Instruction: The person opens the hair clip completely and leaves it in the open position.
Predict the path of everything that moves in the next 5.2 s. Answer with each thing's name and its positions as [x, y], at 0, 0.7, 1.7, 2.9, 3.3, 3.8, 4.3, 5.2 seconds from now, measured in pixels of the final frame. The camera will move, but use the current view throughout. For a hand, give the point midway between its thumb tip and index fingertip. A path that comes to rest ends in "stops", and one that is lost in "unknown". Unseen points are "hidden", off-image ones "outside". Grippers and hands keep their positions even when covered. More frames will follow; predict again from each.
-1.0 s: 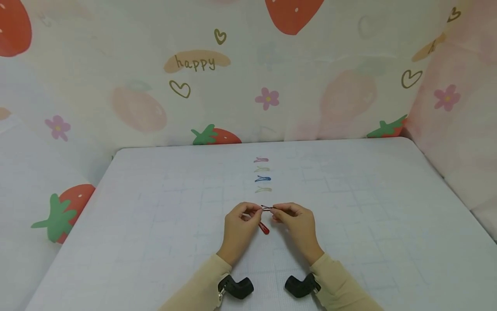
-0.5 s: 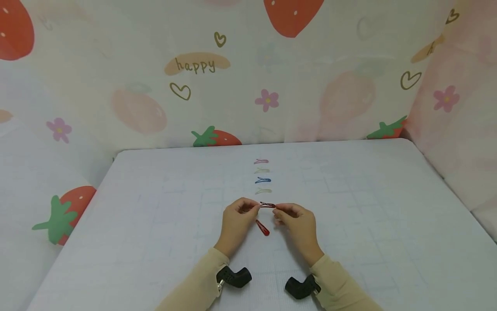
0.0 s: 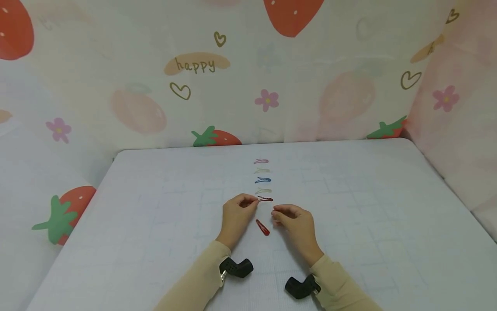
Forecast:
bright red hair clip: [263, 228] [263, 228] [263, 228] [265, 223] [263, 216] stops
left hand: [255, 198] [255, 199] [254, 213] [257, 218] [259, 211] stops

